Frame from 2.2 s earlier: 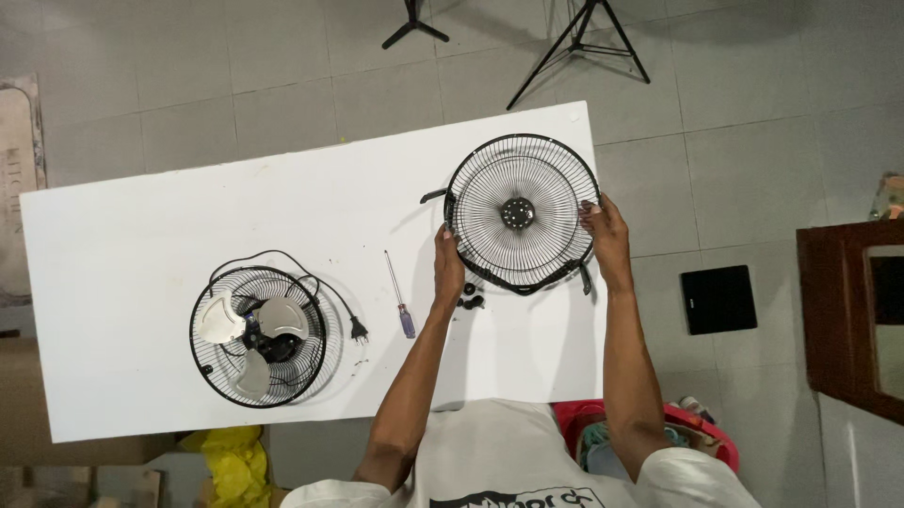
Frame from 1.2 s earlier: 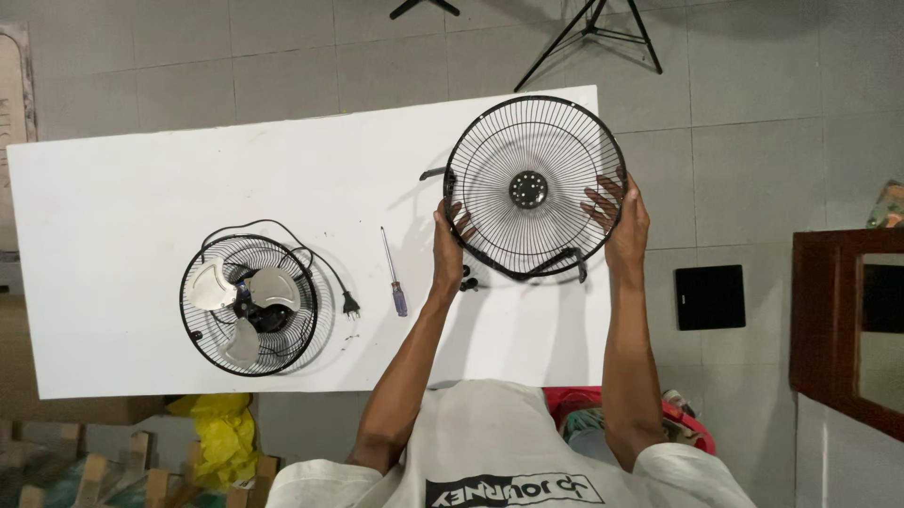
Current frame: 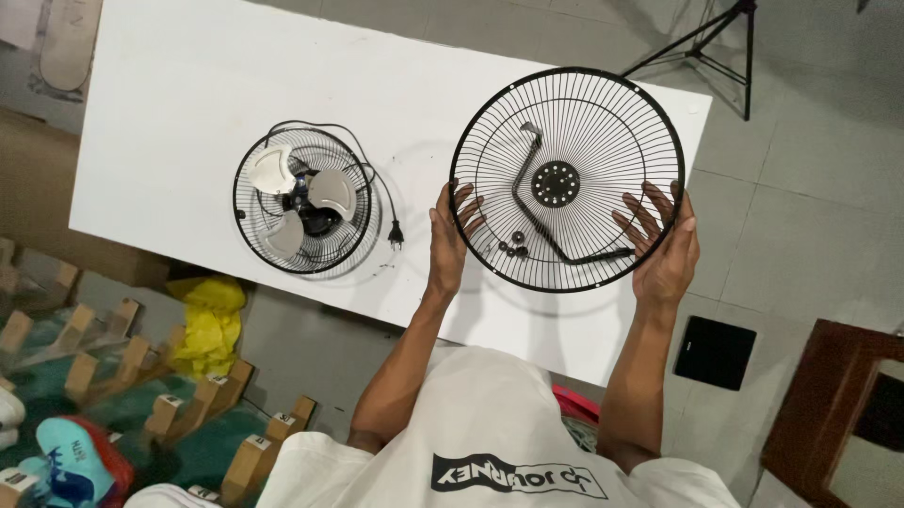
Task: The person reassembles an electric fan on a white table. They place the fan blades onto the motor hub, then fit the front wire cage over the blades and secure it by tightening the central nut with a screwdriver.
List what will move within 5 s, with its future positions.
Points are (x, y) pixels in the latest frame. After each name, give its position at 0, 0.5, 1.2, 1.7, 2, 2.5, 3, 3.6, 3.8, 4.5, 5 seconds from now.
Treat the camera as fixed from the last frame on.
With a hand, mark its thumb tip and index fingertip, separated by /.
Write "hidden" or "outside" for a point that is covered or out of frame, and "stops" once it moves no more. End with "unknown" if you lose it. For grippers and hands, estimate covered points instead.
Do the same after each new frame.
black wire front fan cage: (565, 181) (469, 189) (348, 173) (341, 187) (333, 189) (285, 151) (243, 123) (244, 118) (247, 116) (246, 100) (234, 104)
left hand: (431, 211)/(453, 183) (350, 230)/(377, 201) (238, 215)/(277, 186) (238, 226)/(276, 199) (230, 222)/(273, 196) (164, 179)/(225, 161) (115, 162)/(186, 141) (106, 145)/(178, 121) (115, 132)/(185, 116) (135, 125)/(186, 108) (142, 114)/(184, 117)
right hand: (695, 218)/(674, 181) (585, 210)/(571, 179) (441, 195)/(449, 165) (425, 206)/(436, 179) (408, 209)/(424, 183) (359, 171)/(375, 147) (325, 142)/(338, 118) (329, 140)/(343, 119) (323, 144)/(337, 124) (321, 142)/(333, 125) (315, 141)/(291, 131)

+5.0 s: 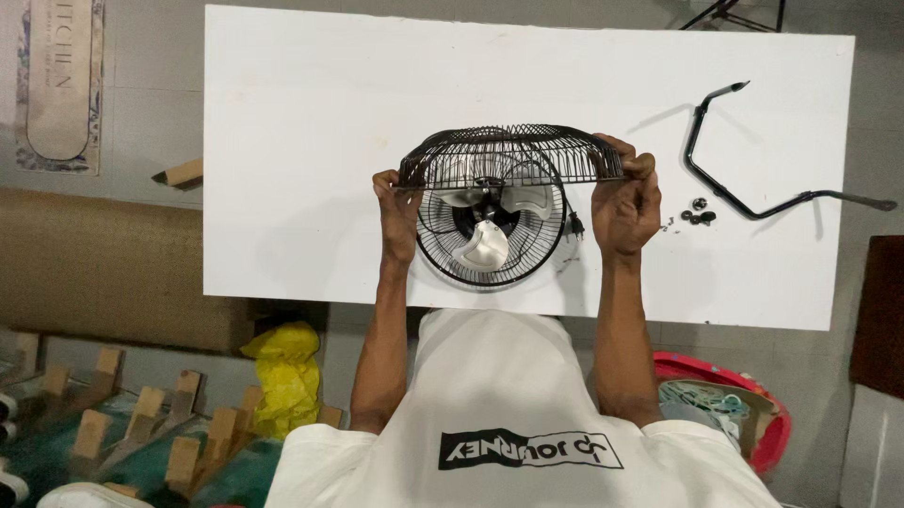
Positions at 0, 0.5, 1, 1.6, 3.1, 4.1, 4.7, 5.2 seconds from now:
black wire front fan cage: (511, 157) (510, 186) (509, 200) (502, 202) (498, 193) (502, 194) (503, 200) (486, 164)
left hand: (374, 189)/(399, 183) (405, 202)/(411, 156) (413, 233)/(433, 161) (434, 192)/(426, 153) (444, 202)/(426, 152) (435, 200)/(419, 185) (406, 193)/(422, 207) (394, 202)/(412, 223)
right hand: (653, 173)/(626, 169) (628, 174)/(615, 165) (636, 171)/(591, 149) (580, 189)/(586, 148) (577, 182)/(578, 145) (571, 152)/(564, 120) (590, 133)/(567, 122) (592, 195)/(571, 176)

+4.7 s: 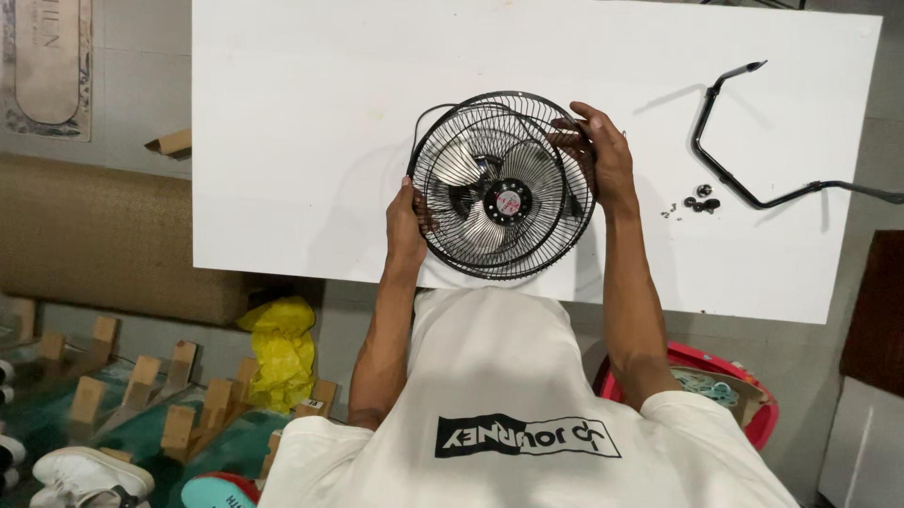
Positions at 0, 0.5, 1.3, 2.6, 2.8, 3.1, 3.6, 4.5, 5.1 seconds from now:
black wire front fan cage: (504, 188) (488, 150) (505, 159) (493, 173) (493, 167) (499, 161) (495, 166) (493, 170) (491, 172)
left hand: (405, 178)/(421, 193) (393, 187)/(411, 209) (410, 212)/(432, 197) (434, 154)/(421, 148) (425, 153)/(417, 147) (427, 154)/(414, 146) (426, 178)/(406, 167) (429, 186)/(408, 184) (432, 187)/(409, 183)
right hand: (597, 119)/(574, 107) (597, 185)/(576, 164) (608, 170)/(595, 150) (567, 121)/(558, 115) (570, 122)/(563, 109) (570, 130)/(571, 106) (564, 129)/(561, 107) (550, 124)/(546, 106) (542, 124)/(541, 105)

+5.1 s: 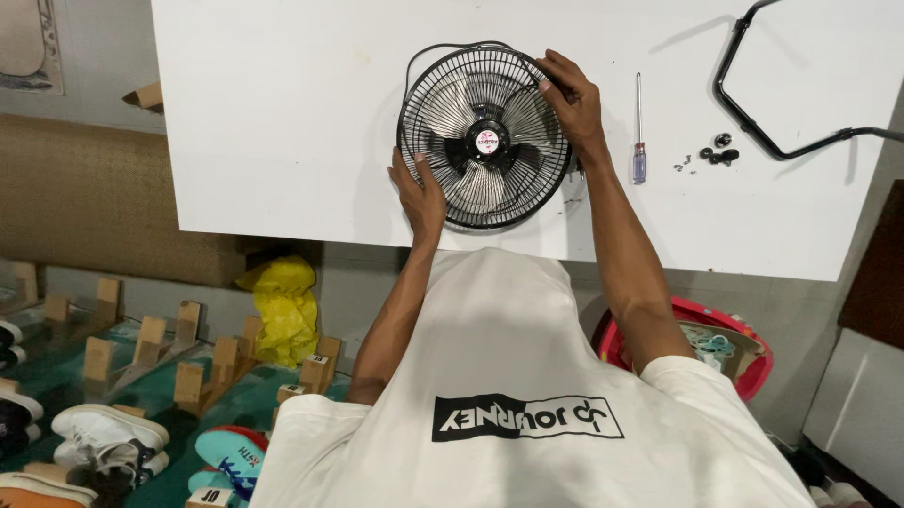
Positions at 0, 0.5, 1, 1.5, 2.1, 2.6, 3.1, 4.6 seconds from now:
left hand: (421, 155)/(397, 150) (426, 170)/(399, 156) (426, 200)/(394, 161) (421, 200)/(395, 157) (446, 188)/(403, 142) (446, 175)/(398, 133) (438, 164)/(396, 127) (434, 176)/(390, 139)
right hand: (540, 84)/(540, 61) (574, 109)/(581, 82) (571, 156)/(582, 132) (571, 160)/(577, 138) (575, 158)/(579, 139) (575, 146)/(580, 124) (569, 140)/(576, 115) (561, 127)/(566, 101)

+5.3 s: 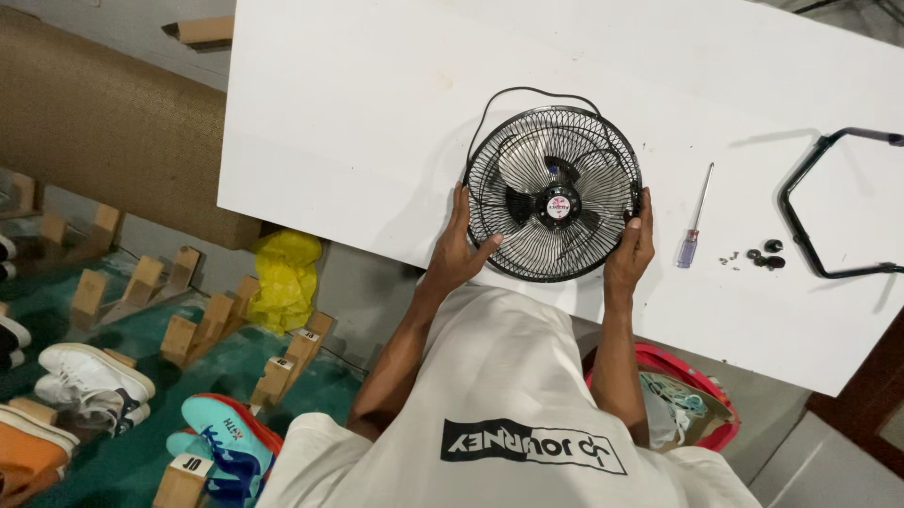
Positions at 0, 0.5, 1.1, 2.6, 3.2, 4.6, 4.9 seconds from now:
left hand: (501, 237)/(461, 187) (502, 237)/(461, 188) (504, 239)/(460, 190) (501, 236)/(458, 192) (471, 181)/(469, 174) (472, 169)/(471, 172) (474, 170)/(472, 174)
right hand: (638, 217)/(645, 191) (633, 213)/(643, 186) (632, 208)/(643, 182) (630, 197)/(641, 172) (663, 228)/(661, 214) (631, 241)/(624, 243) (630, 241)/(623, 245)

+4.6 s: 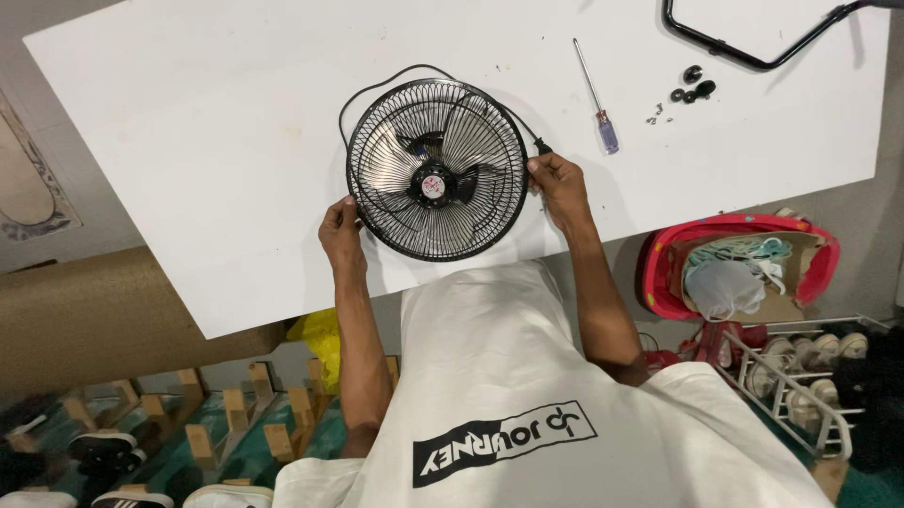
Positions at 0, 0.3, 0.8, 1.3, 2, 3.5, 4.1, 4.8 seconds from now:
right hand: (530, 162)/(526, 167) (530, 162)/(528, 169) (531, 167)/(526, 167) (531, 169)/(532, 177) (529, 170)/(523, 149) (529, 161)/(525, 151) (527, 153)/(523, 145) (526, 146)/(518, 135)

